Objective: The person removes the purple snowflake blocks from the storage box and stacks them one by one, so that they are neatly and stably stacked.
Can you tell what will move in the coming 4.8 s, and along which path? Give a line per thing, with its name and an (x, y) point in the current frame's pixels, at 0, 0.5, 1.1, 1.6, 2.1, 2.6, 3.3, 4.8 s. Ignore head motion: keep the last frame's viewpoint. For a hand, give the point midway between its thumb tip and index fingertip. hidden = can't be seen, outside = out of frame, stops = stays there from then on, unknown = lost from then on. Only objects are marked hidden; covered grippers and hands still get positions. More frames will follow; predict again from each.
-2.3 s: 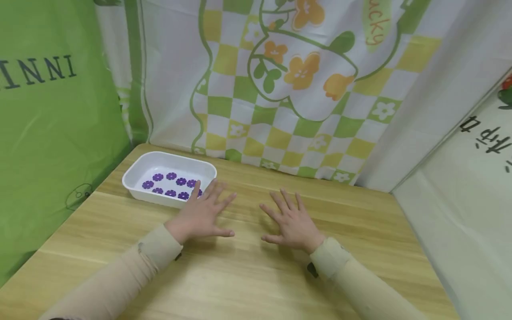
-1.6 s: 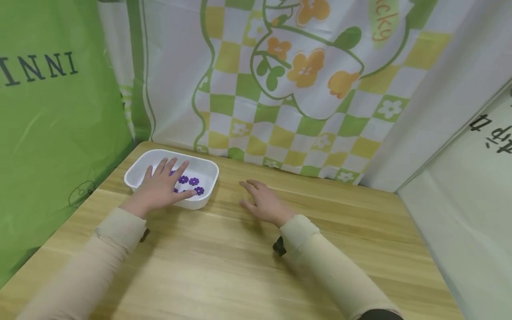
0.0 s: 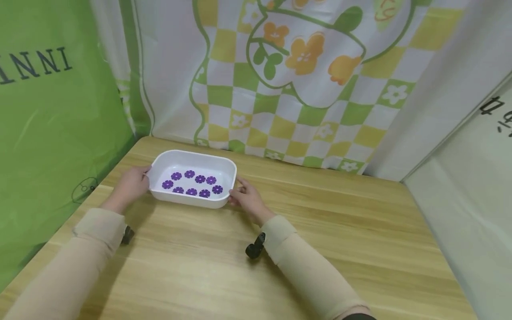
white plastic storage box: (192, 179) (206, 185) (225, 187) (239, 188) stops
purple snowflake block: (217, 189) (217, 189) (217, 189) (217, 189) (217, 189) (217, 189) (217, 189) (261, 207)
left hand: (154, 170) (168, 177) (187, 180) (202, 183) (216, 184) (218, 185) (219, 186) (221, 194)
right hand: (237, 184) (251, 189) (269, 193) (284, 197) (288, 198) (288, 200) (283, 180) (274, 213)

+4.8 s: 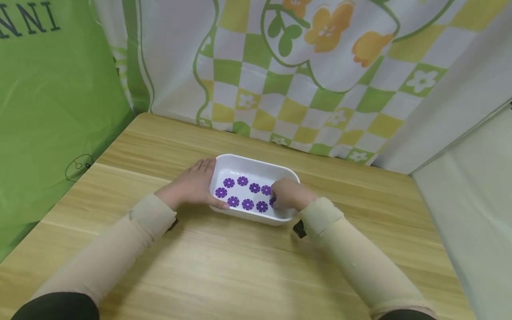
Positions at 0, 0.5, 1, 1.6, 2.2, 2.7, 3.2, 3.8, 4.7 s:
purple snowflake block: (273, 202) (273, 205) (273, 209) (273, 186) (311, 186) (311, 212) stops
right hand: (279, 203) (280, 208) (279, 205) (280, 186) (317, 187) (317, 211) (317, 209) (316, 203) (270, 196)

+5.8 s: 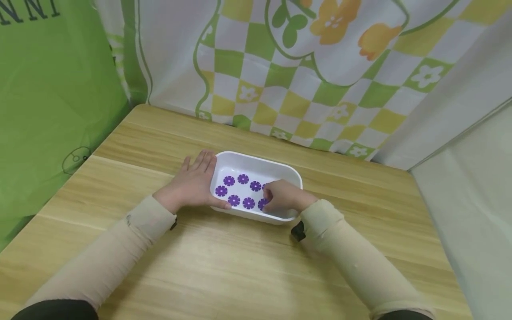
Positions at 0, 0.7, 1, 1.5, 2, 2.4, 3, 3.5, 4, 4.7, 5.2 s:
purple snowflake block: (262, 204) (261, 201) (260, 200) (266, 190) (279, 179) (293, 177) (310, 180) (315, 200) (313, 206) stops
right hand: (270, 206) (267, 198) (267, 195) (273, 188) (288, 178) (300, 177) (317, 182) (322, 199) (320, 204) stops

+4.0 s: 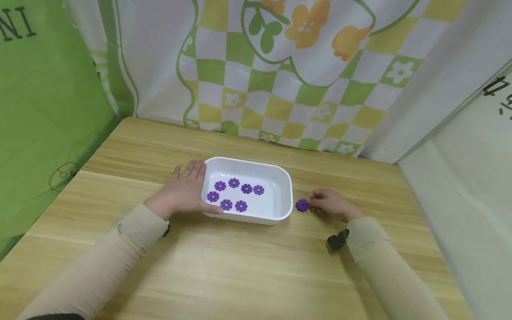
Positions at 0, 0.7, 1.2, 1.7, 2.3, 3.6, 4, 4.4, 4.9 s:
right hand: (310, 202) (308, 202) (307, 202) (308, 201) (300, 182) (265, 182) (261, 189) (262, 192) (264, 192)

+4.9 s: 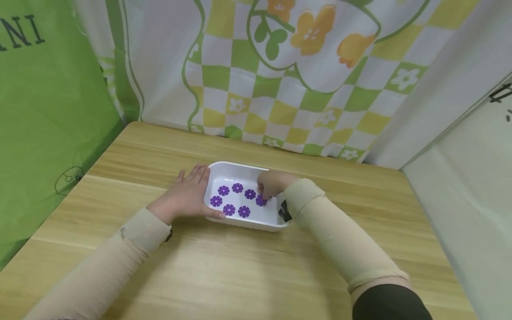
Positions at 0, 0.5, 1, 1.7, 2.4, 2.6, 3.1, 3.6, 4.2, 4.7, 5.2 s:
purple snowflake block: (262, 200) (264, 192) (285, 181) (308, 181) (309, 206) (306, 209) stops
right hand: (268, 197) (273, 190) (294, 180) (316, 182) (316, 205) (314, 207) (313, 207) (312, 208) (313, 207) (294, 183) (264, 174)

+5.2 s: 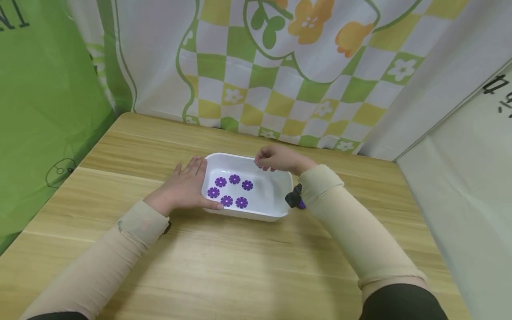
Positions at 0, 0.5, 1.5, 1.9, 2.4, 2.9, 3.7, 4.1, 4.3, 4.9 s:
purple snowflake block: (247, 185) (247, 185) (247, 186) (248, 185) (249, 183) (251, 182) (264, 179) (271, 173) (274, 172) (296, 169)
right hand: (261, 166) (253, 180) (253, 188) (255, 183) (257, 180) (258, 179) (271, 177) (279, 173) (282, 171) (303, 169)

